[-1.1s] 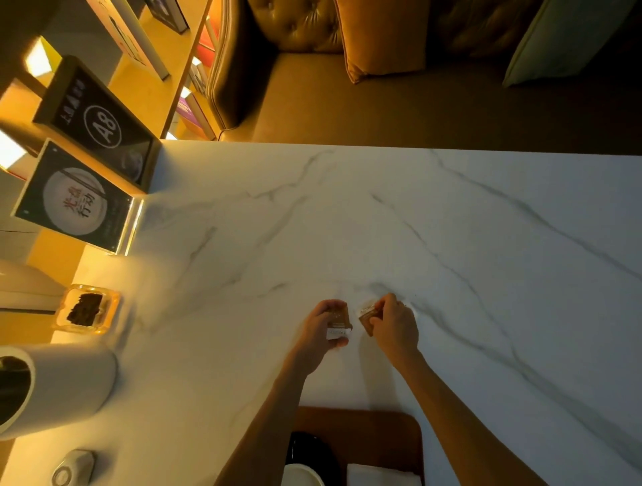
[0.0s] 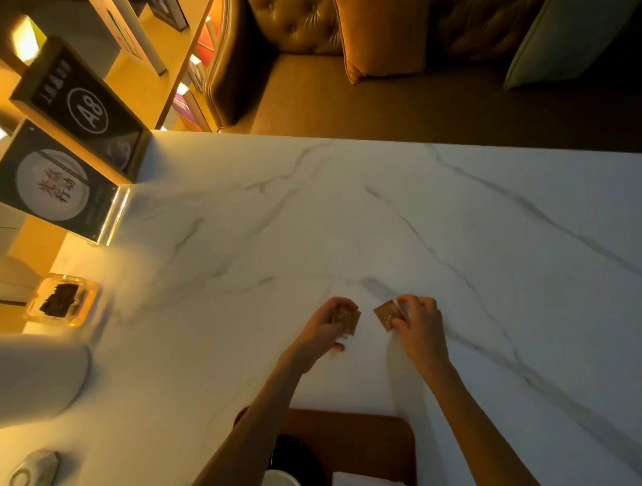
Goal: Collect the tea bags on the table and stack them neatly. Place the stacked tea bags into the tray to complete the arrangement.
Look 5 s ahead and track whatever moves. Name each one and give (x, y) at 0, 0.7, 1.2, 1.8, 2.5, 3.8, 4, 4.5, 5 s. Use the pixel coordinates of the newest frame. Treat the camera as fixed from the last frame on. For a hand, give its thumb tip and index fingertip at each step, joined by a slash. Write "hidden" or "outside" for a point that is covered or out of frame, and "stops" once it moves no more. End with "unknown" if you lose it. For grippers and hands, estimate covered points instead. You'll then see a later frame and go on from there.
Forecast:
stack of brown and white tea bags: (346, 320) (345, 323) (346, 310) (333, 270) (328, 270) (362, 378) (382, 392) (398, 400) (358, 441)
brown and white tea bags: (388, 315) (369, 319) hidden hidden hidden hidden hidden hidden hidden
left hand: (343, 332)/(358, 310) (356, 341)/(361, 317) (329, 327)/(356, 274) (324, 279)/(327, 257) (319, 279)/(320, 255) (345, 371)/(355, 344) (361, 382)/(374, 357) (375, 393)/(384, 367) (334, 422)/(353, 401)
right hand: (395, 320)/(401, 301) (369, 322)/(374, 315) (339, 317)/(348, 287) (333, 282)/(352, 256) (329, 288)/(340, 262) (378, 381)/(385, 342) (401, 392)/(404, 353) (425, 394)/(412, 360) (376, 426)/(371, 416)

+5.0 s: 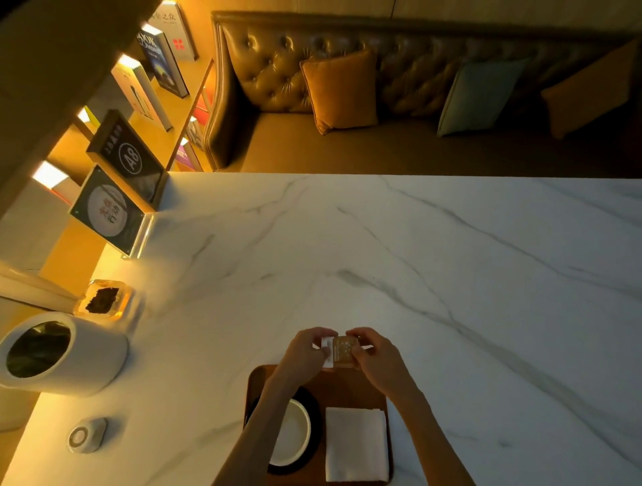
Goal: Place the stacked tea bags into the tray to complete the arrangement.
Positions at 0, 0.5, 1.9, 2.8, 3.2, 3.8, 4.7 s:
stack of brown and white tea bags: (340, 352) (360, 384) (359, 388) (360, 391) (353, 389) stops
left hand: (324, 345)/(336, 333) (345, 377)/(345, 367) (345, 406)/(358, 377) (347, 406)/(357, 379) (348, 394)/(339, 382) (344, 444)/(337, 440) (233, 433)/(233, 431)
right hand: (351, 340)/(347, 331) (372, 386)/(373, 373) (357, 401)/(359, 378) (359, 403)/(362, 381) (372, 400)/(380, 381) (386, 418)/(392, 412) (390, 421)/(391, 420)

